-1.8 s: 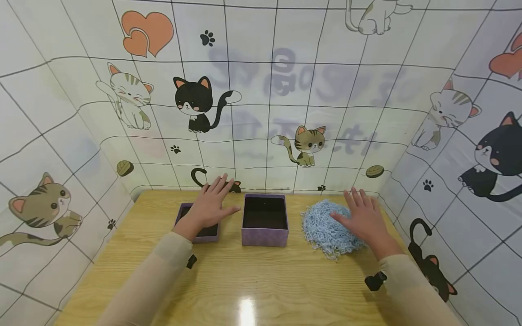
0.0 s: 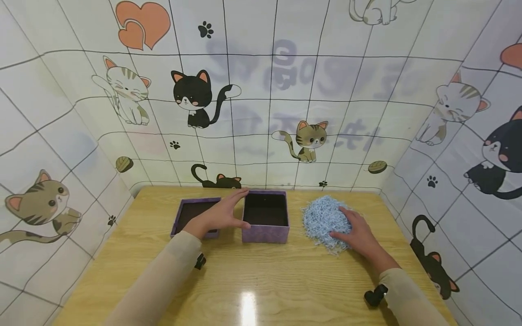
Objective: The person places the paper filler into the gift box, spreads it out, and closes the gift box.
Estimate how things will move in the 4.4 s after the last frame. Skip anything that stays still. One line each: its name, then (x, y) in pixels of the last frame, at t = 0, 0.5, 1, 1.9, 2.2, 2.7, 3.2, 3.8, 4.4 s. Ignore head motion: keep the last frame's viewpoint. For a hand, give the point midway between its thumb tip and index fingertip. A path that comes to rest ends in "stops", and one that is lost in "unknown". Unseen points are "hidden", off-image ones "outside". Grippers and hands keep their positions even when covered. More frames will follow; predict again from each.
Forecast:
light blue shredded paper filler: (328, 222) (327, 221) (328, 219) (325, 206) (323, 202) (319, 198) (311, 196) (295, 198) (285, 201)
right hand: (339, 221) (338, 220) (341, 214) (340, 198) (339, 194) (334, 191) (326, 188) (309, 188) (295, 192)

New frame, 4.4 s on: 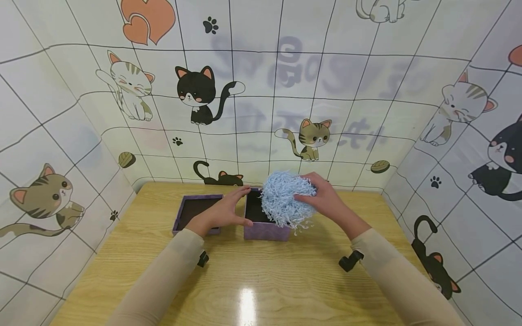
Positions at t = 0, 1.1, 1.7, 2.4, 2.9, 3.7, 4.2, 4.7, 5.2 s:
light blue shredded paper filler: (288, 199) (271, 211) (268, 211) (270, 209) (270, 209) (269, 208) (263, 208) (260, 210) (264, 208)
right hand: (297, 190) (274, 203) (271, 204) (279, 200) (283, 211) (279, 203) (264, 206) (261, 209) (270, 205)

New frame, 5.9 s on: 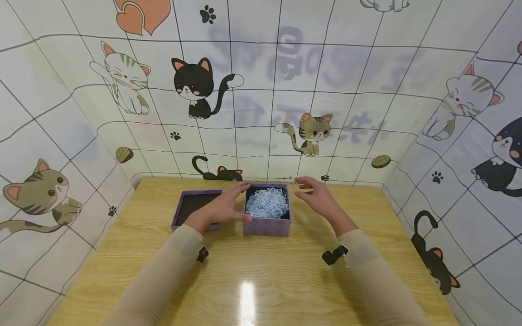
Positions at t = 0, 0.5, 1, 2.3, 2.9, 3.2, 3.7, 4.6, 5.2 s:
light blue shredded paper filler: (268, 204) (268, 204) (268, 204) (261, 206) (257, 206) (255, 208) (265, 207) (256, 208) (263, 206)
right hand: (297, 186) (292, 189) (288, 188) (259, 203) (258, 205) (258, 208) (261, 201) (257, 207) (258, 200)

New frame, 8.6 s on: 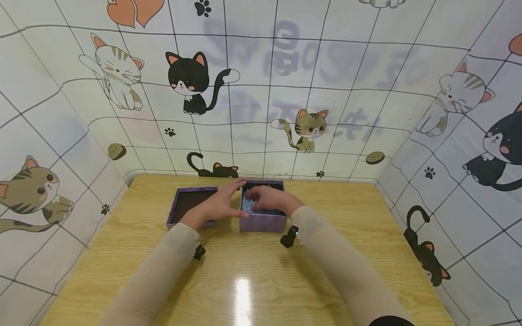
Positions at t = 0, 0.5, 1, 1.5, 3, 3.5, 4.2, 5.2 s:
light blue shredded paper filler: (251, 205) (257, 203) (255, 202) (258, 203) (274, 199) stops
left hand: (251, 197) (251, 197) (251, 197) (251, 197) (205, 195) (187, 202) (180, 212) (181, 208)
right hand: (251, 205) (254, 199) (255, 200) (257, 194) (221, 202) (214, 211) (212, 211) (208, 207)

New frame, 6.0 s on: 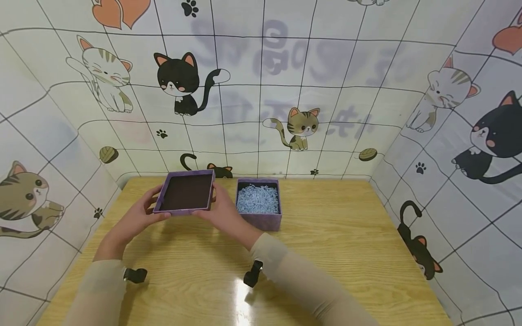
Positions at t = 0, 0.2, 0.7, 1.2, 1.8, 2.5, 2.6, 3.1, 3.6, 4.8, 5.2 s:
shallow purple gift box lid: (185, 193) (188, 190) (202, 189) (219, 189) (238, 190) (257, 192) (259, 192) (261, 193) (261, 194) (266, 196) (266, 195)
left hand: (169, 199) (172, 198) (188, 197) (205, 197) (223, 196) (239, 198) (240, 199) (239, 200) (238, 198) (243, 196) (243, 194)
right hand: (203, 197) (207, 195) (222, 192) (240, 192) (259, 194) (277, 198) (279, 197) (283, 200) (287, 200) (293, 196) (293, 194)

